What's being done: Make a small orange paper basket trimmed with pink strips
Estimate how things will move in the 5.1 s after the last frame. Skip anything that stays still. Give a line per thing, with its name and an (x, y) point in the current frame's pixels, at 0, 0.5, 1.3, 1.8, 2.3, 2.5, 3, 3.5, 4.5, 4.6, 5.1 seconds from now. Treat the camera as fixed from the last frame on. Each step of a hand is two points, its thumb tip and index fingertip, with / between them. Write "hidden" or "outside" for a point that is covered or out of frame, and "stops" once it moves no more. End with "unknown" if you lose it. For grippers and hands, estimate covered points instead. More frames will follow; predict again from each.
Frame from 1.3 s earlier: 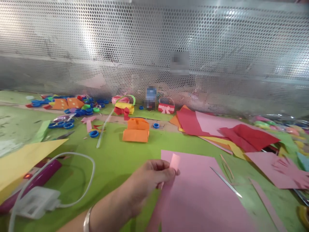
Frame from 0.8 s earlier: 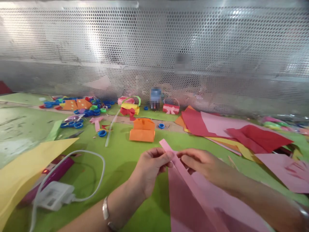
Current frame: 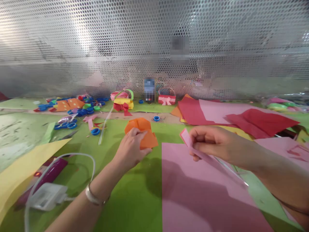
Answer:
long pink paper strip: (208, 158) (184, 146) (182, 149) (182, 150) (180, 152) (217, 150) (215, 151) (214, 153) (182, 155) (217, 150) (222, 158)
orange folded paper basket: (142, 133) (159, 141) (162, 143) (163, 144) (163, 147) (163, 149) (161, 152) (159, 153) (151, 149) (155, 148) (161, 149)
left hand: (148, 148)/(147, 132) (157, 157)/(164, 141) (161, 160)/(167, 143) (162, 161)/(170, 143) (165, 166)/(170, 146) (167, 167)/(169, 148) (164, 158)/(171, 156) (161, 160)/(169, 159) (159, 154)/(164, 149) (159, 159)/(169, 148) (168, 158)/(174, 151)
right hand: (190, 147)/(191, 150) (187, 140)/(189, 143) (183, 147)/(188, 152) (179, 147)/(185, 152) (177, 149)/(182, 155) (174, 150)/(180, 157) (173, 155)/(178, 161) (171, 158)/(174, 163) (177, 156)/(184, 162) (173, 158)/(172, 160) (178, 156)/(175, 163)

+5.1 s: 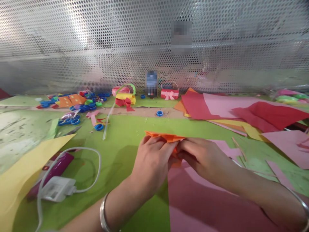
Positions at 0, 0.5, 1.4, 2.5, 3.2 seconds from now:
long pink paper strip: (229, 151) (206, 142) hidden (157, 139) (152, 131)
orange folded paper basket: (167, 143) (171, 133) (163, 135) (181, 136) (169, 131)
left hand: (173, 152)/(179, 144) (176, 143)/(172, 136) (164, 139)/(164, 137) (181, 146)/(178, 148) (164, 129)/(165, 137)
right hand: (183, 149)/(180, 157) (188, 137)/(188, 143) unknown

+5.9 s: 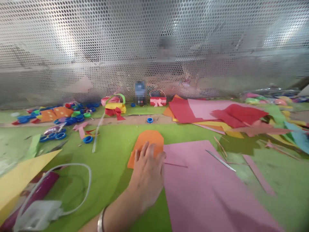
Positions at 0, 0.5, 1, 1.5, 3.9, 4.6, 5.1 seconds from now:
long pink paper strip: (174, 165) (175, 169) (172, 163) (175, 167) (178, 162) (183, 160) (146, 141)
orange folded paper basket: (147, 147) (145, 146) (143, 147) (144, 151) (143, 159) (143, 160) (157, 153)
scissors with red and yellow handles: hidden hidden hidden (198, 199) (207, 203) (211, 177) (214, 158)
left hand: (158, 161)/(165, 157) (163, 161)/(163, 162) (159, 159)/(162, 162) (164, 162)/(165, 165) (169, 165)/(172, 177) (168, 165)/(173, 176) (140, 135)/(142, 141)

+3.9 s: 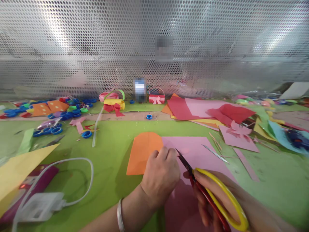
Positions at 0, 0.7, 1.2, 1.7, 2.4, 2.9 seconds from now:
long pink paper strip: (178, 154) (182, 152) (151, 132) (150, 139) (149, 138) (153, 141)
orange folded paper basket: (144, 152) (145, 153) (162, 143) (159, 153) (168, 143) (174, 135)
scissors with red and yellow handles: (205, 187) (209, 164) (212, 147) (174, 156) (213, 145) (190, 163)
left hand: (170, 156)/(173, 168) (169, 157)/(173, 167) (146, 127)/(148, 132) (142, 129)/(145, 136) (152, 133)/(144, 131) (152, 134)/(148, 134)

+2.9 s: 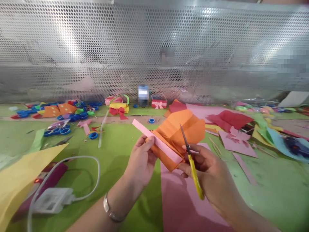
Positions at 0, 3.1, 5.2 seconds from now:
long pink paper strip: (157, 142) (171, 178) (162, 150)
orange folded paper basket: (177, 137) (192, 197) (173, 144)
scissors with red and yellow handles: (192, 163) hidden (208, 141)
left hand: (156, 136)/(153, 135) (187, 157)/(181, 163) (156, 132)/(153, 138)

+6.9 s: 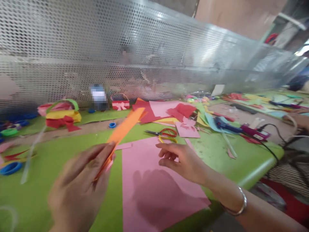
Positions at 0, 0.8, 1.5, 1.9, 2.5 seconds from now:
blue hot glue gun: (223, 124) hidden hidden (164, 153) (156, 151)
orange folded paper basket: (121, 137) (122, 170) (123, 169) (119, 170) (119, 170)
left hand: (108, 159)/(113, 148) (146, 191)/(144, 170) (139, 193)/(145, 173) (140, 192)/(142, 173) (134, 194)/(138, 177)

